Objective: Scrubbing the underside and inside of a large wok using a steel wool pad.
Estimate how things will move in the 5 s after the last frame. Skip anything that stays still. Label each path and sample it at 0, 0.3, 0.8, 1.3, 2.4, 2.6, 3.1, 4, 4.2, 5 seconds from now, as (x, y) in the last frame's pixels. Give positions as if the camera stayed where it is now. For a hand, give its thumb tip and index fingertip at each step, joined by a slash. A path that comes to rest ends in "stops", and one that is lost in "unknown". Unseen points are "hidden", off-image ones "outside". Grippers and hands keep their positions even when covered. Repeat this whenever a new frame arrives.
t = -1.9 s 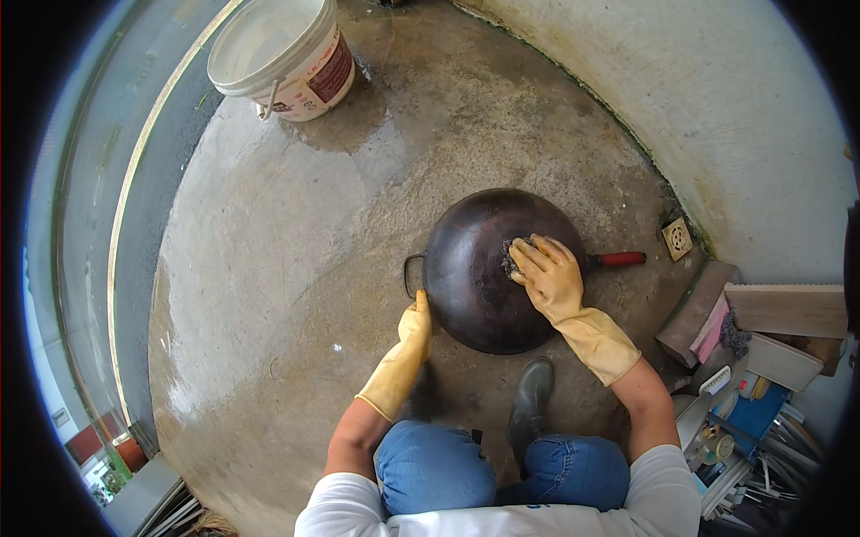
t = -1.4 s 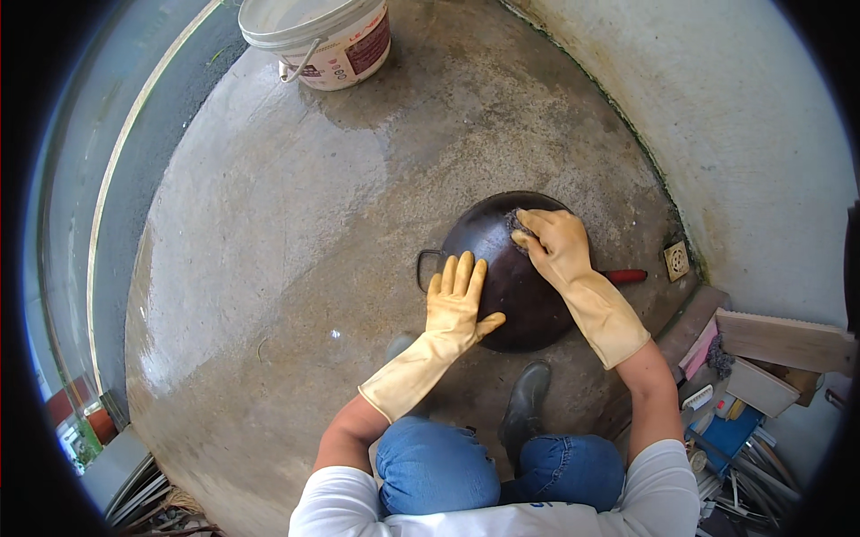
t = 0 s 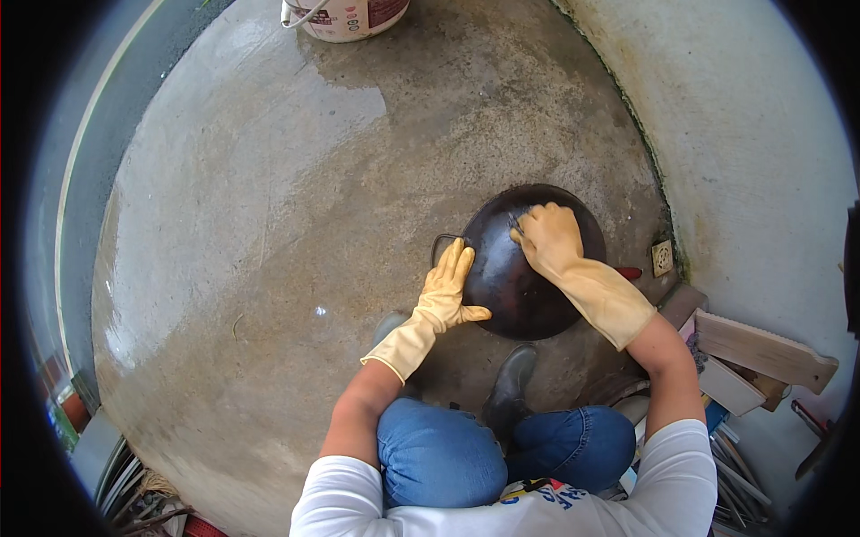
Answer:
black wok with red handle: (532, 262) (532, 262) (532, 262) (532, 262) (538, 269) (547, 273) (600, 254) (640, 273) (630, 266) (632, 263)
steel wool pad: (519, 223) (524, 237) (518, 224) (506, 247) (600, 275) (605, 276) (625, 301) (618, 332) (641, 282) (647, 277)
left hand: (491, 318)/(468, 250) (486, 321)/(466, 254) (483, 321)/(466, 256) (483, 326)/(466, 260) (486, 217)/(471, 219) (491, 221)/(478, 228) (535, 224)/(514, 230) (602, 264)/(576, 272) (591, 264)/(568, 273) (589, 261)/(571, 277)
right hand: (515, 231)/(527, 229) (521, 245)/(530, 243) (518, 226)/(530, 226) (512, 239)/(527, 239) (600, 271)/(604, 271) (606, 270)/(613, 269) (622, 303)/(639, 293) (620, 314)/(621, 326) (643, 280)/(642, 296) (643, 273)/(645, 295)

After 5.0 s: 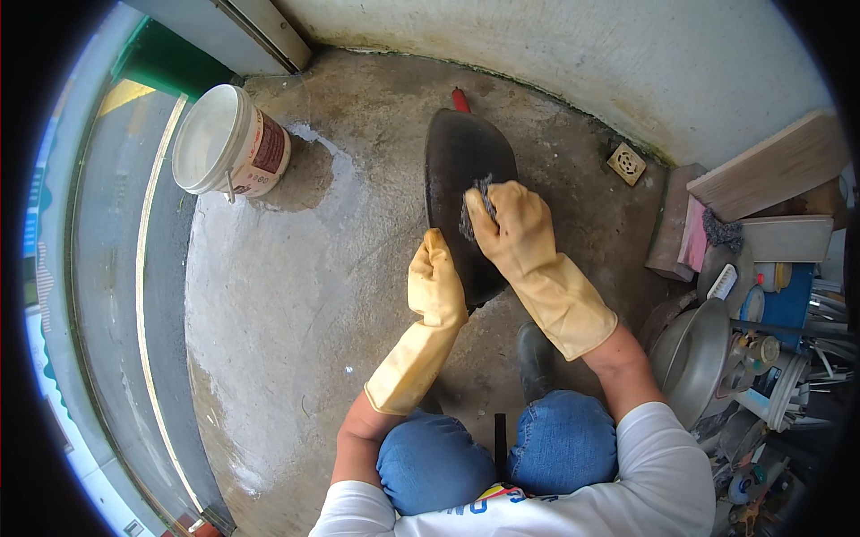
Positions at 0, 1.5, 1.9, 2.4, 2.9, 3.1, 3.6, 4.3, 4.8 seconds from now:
black wok with red handle: (469, 205) (454, 204) (459, 200) (445, 206) (440, 203) (440, 204) (441, 202) (454, 211) (457, 213)
steel wool pad: (477, 207) (474, 256) (474, 258) (464, 231) (461, 206) (468, 164) (448, 134) (455, 147) (459, 151)
left hand: (432, 231)/(449, 249) (398, 231)/(419, 252) (406, 223)/(424, 247) (386, 229)/(408, 257) (376, 227)/(397, 252) (369, 229)/(395, 250) (373, 229)/(396, 256) (401, 225)/(404, 215) (414, 221)/(414, 218)
right hand: (467, 207)/(494, 221) (469, 268)/(466, 260) (471, 259)/(462, 254) (471, 235)/(469, 228) (469, 212)/(468, 203) (480, 180)/(478, 172) (464, 128)/(461, 117) (451, 154)/(449, 140) (453, 163)/(451, 149)

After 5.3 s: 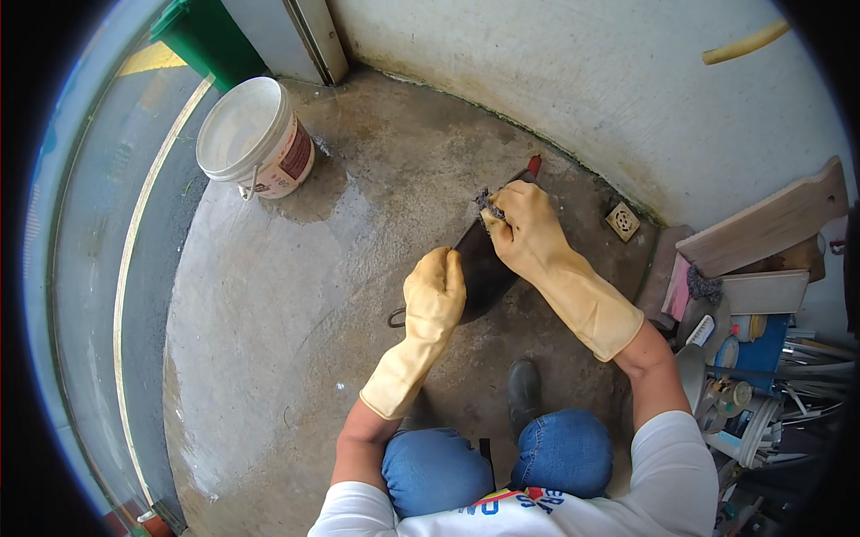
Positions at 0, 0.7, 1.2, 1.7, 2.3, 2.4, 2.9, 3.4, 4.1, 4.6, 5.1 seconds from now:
black wok with red handle: (485, 252) (491, 248) (479, 245) (470, 248) (474, 254) (482, 259) (460, 241) (467, 241) (493, 263) stops
steel wool pad: (489, 205) (567, 242) (571, 279) (555, 321) (583, 395) (572, 398) (556, 349) stops
small blue tub of cleaning powder: hidden hidden hidden hidden (621, 512) (621, 512) (621, 512) (601, 507) (610, 440) (604, 429) (587, 421)
left hand: (454, 254)/(446, 249) (423, 246)/(418, 243) (404, 241)/(402, 251) (391, 244)/(384, 265) (407, 243)/(399, 267) (419, 246)/(409, 265) (407, 222)/(391, 224) (420, 220)/(404, 219) (445, 248)/(426, 258) (444, 250)/(427, 264) (435, 250)/(428, 267)
right hand: (497, 200)/(507, 202) (580, 246)/(575, 234) (590, 281)/(580, 272) (571, 320)/(568, 316) (598, 402)/(594, 397) (588, 399)/(580, 401) (576, 454)/(579, 444) (587, 495)/(588, 500) (572, 435)/(573, 433) (589, 429)/(589, 426) (578, 424)/(575, 423)

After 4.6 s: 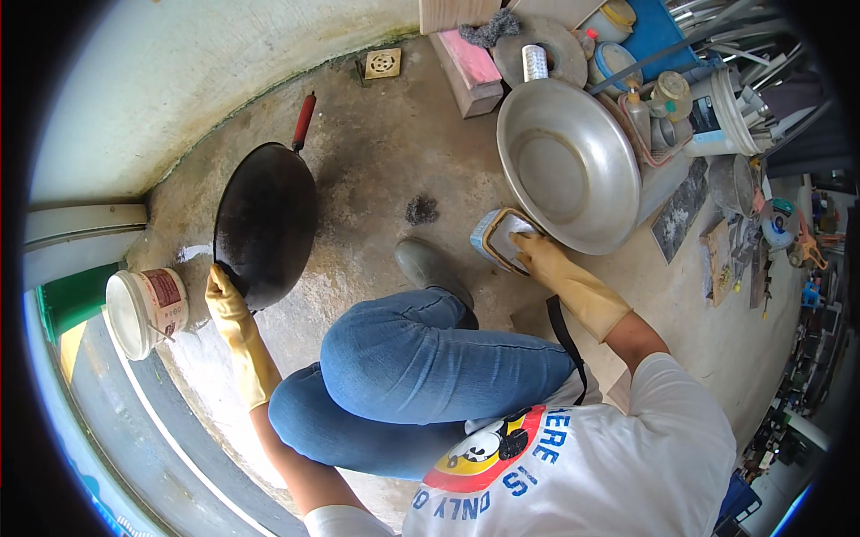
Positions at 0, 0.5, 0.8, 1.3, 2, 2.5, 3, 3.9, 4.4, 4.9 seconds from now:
black wok with red handle: (266, 226) (260, 229) (251, 237) (244, 237) (239, 240) (242, 232) (239, 235) (242, 238) (237, 237) (232, 240)
steel wool pad: (422, 209) (422, 209) (422, 209) (422, 209) (422, 209) (422, 209) (422, 209) (426, 216) (223, 228) (184, 210)
small blue tub of cleaning powder: (507, 240) (493, 245) (446, 248) stops
left hand: (219, 264)/(234, 275) (218, 269)/(235, 276) (214, 277)/(230, 286) (215, 269)/(231, 276) (217, 270)/(232, 277) (216, 277)/(231, 283) (212, 283)/(228, 289) (208, 295)/(229, 302) (216, 282)/(230, 285) (222, 278)/(238, 279)
right hand: (514, 247)/(516, 242) (515, 247)/(515, 247) (526, 247)/(526, 242) (302, 199)/(293, 191) (220, 192)/(207, 191) (222, 217)/(210, 219) (244, 168)/(240, 166) (433, 222)/(429, 202) (237, 220)/(225, 216) (182, 213)/(183, 209)

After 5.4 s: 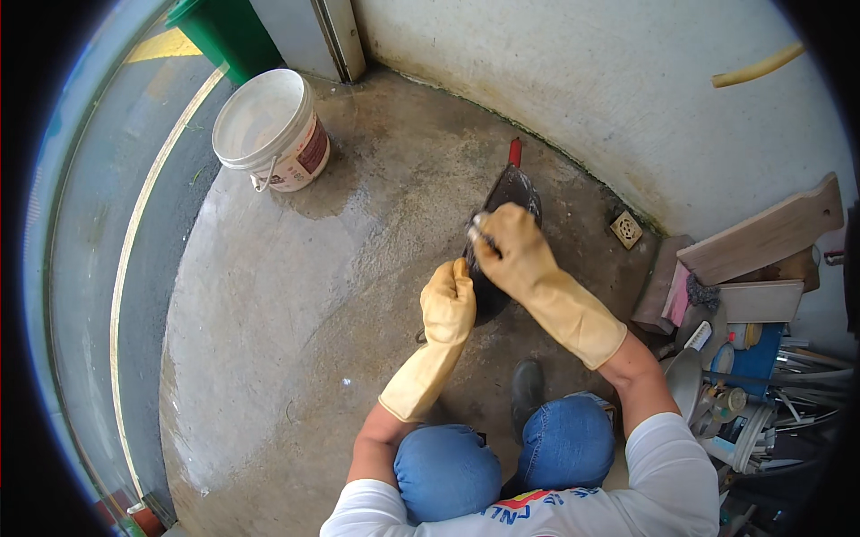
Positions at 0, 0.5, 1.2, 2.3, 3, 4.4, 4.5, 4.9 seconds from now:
black wok with red handle: (500, 248) (504, 253) (514, 256) (502, 259) (473, 253) (504, 257) stops
steel wool pad: (480, 231) (507, 193) (533, 203) (513, 234) (535, 196) (558, 197) (539, 211) (522, 231)
left hand: (461, 268)/(460, 273) (470, 265)/(469, 270) (485, 261)/(483, 264) (463, 276)/(460, 286) (403, 276)/(404, 298) (457, 243)/(447, 252) (458, 243)/(448, 252) (466, 246)/(456, 254)
right hand: (476, 235)/(485, 232) (506, 181)/(521, 186) (521, 196)/(535, 206) (515, 214)/(530, 216) (525, 182)/(534, 193) (532, 185)/(540, 194) (523, 195)/(533, 204) (503, 215)/(517, 218)

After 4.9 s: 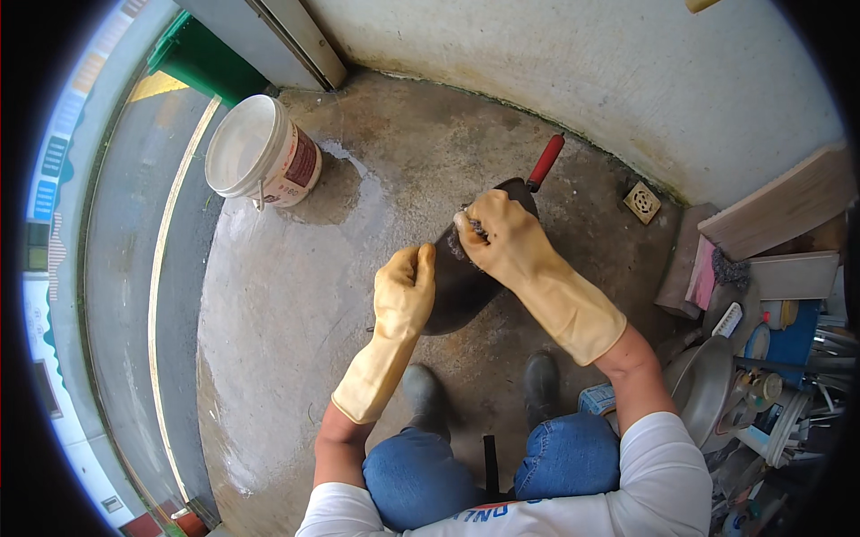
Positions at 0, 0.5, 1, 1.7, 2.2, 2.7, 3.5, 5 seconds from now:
black wok with red handle: (473, 262) (478, 261) (466, 266) (465, 263) (460, 264) (461, 263) (436, 260) (471, 263)
steel wool pad: (465, 235) (507, 201) (458, 244) (454, 239) (482, 212) (461, 250) (508, 212) (485, 216)
left hand: (431, 251)/(426, 260) (433, 254)/(430, 260) (431, 255)/(426, 259) (422, 252)/(419, 258) (418, 251)/(415, 260) (414, 255)/(411, 262) (355, 269)/(363, 285) (429, 258)/(423, 267)
right hand: (464, 214)/(484, 215) (495, 187)/(514, 195) (457, 213)/(476, 211) (454, 208)/(474, 211) (474, 198)/(493, 210) (458, 218)/(476, 220) (519, 199)/(522, 204) (482, 206)/(486, 201)

